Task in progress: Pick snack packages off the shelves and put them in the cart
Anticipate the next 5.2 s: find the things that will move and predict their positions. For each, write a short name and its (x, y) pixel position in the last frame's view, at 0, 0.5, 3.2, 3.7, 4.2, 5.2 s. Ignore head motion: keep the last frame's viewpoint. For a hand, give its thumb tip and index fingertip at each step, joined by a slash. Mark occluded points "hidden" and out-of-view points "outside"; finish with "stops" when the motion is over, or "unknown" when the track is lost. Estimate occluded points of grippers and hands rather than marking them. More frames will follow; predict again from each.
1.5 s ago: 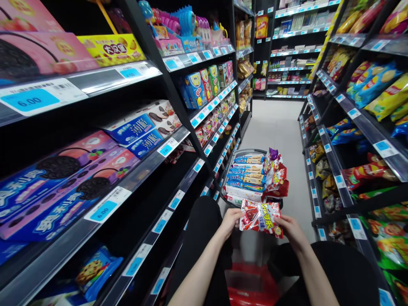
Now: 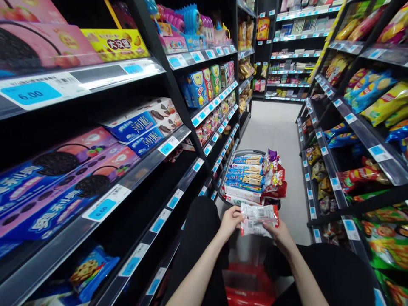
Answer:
red and white candy packet: (259, 219) (272, 197) (273, 175) stops
red and white candy packet: hidden hidden hidden (191, 185) (259, 213) (259, 210)
left hand: (246, 215)/(243, 212) (246, 229)/(248, 224) unknown
right hand: (265, 223)/(263, 217) (272, 203)/(274, 200) (293, 194)/(292, 198) (291, 194)/(288, 197) (276, 216)/(280, 200) (270, 206)/(272, 212)

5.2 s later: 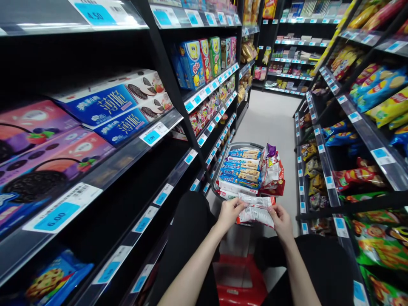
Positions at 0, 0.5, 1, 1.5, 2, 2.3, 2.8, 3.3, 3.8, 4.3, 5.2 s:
left hand: (246, 204)/(244, 209) (244, 203)/(240, 204) (245, 209)/(249, 205) (240, 204)/(233, 211) (242, 200)/(246, 210) (248, 208)/(246, 199) (244, 203)/(242, 200) (241, 201)/(242, 204) (246, 207)/(243, 205) (243, 206)/(241, 209) (247, 207)/(243, 214)
right hand: (269, 208)/(270, 213) (267, 209)/(270, 212) (276, 213)/(272, 207) (270, 210)/(271, 216) (276, 209)/(271, 207) (277, 212)/(274, 207) (272, 210)/(272, 208) (276, 216)/(272, 216) (269, 213)/(269, 207) stops

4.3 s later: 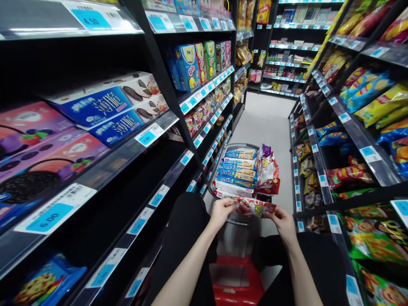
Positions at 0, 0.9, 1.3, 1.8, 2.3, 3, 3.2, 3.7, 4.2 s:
red and white candy packet: (254, 207) (253, 211) (254, 212) (253, 209) (249, 205) (252, 211) (255, 211) (250, 207) (248, 201)
left hand: (239, 205)/(236, 208) (243, 206)/(239, 213) (242, 206)/(240, 214) (236, 201)/(241, 205) (238, 201)/(237, 195) (234, 206)/(238, 202) (238, 210)/(242, 200) (237, 200)/(232, 209) (233, 197)/(238, 199)
right hand: (266, 212)/(266, 210) (265, 210)/(267, 207) (268, 210)/(269, 207) (272, 211)/(268, 212) (261, 209)/(268, 198) (271, 210)/(266, 205) (271, 212)/(269, 205) (266, 208)/(271, 217) (274, 206)/(268, 205)

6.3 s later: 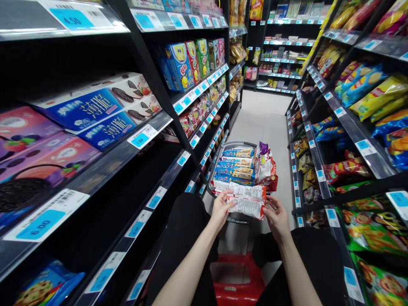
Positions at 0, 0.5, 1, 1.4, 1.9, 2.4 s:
left hand: (238, 203)/(233, 193) (239, 204)/(235, 194) (236, 198)/(234, 200) (235, 199)/(234, 206) (236, 200)/(233, 198) (236, 201)/(233, 193)
right hand: (263, 208)/(267, 197) (265, 205)/(264, 202) (264, 206)/(263, 206) (266, 205)/(266, 205) (265, 206)/(266, 203) (257, 206)/(256, 202)

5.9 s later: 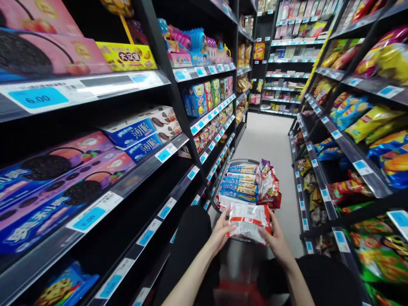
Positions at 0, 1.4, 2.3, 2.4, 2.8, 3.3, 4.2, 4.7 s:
red and white candy packet: (249, 222) (249, 227) (251, 229) (251, 229) (250, 230) (257, 230) stops
left hand: (237, 226)/(232, 205) (241, 224)/(242, 225) (241, 223)/(240, 229) (241, 222)/(239, 228) (243, 225)/(237, 224) (240, 231)/(244, 225) (242, 222)/(236, 232) (242, 222)/(236, 232)
right hand: (261, 226)/(267, 206) (262, 227)/(261, 225) (265, 224)/(265, 231) (265, 223)/(265, 230) (264, 225)/(266, 226) (271, 228)/(269, 225) (269, 228)/(268, 231) (269, 227)/(268, 232)

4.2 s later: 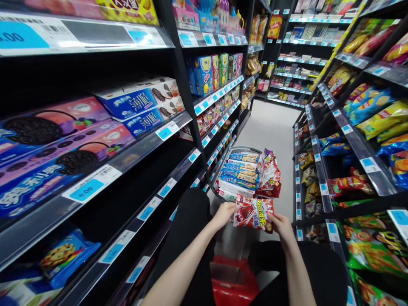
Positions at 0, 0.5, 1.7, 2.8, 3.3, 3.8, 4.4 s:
left hand: (240, 206)/(234, 215) (241, 206)/(234, 215) (239, 206)/(237, 202) (236, 206)/(230, 195) (237, 208)/(234, 196) (237, 208)/(234, 197) (236, 211)/(241, 200)
right hand: (267, 214)/(265, 217) (267, 213)/(265, 218) (263, 211)/(268, 206) (263, 213)/(265, 209) (263, 213)/(265, 210) (263, 213)/(265, 210) (270, 211)/(268, 206)

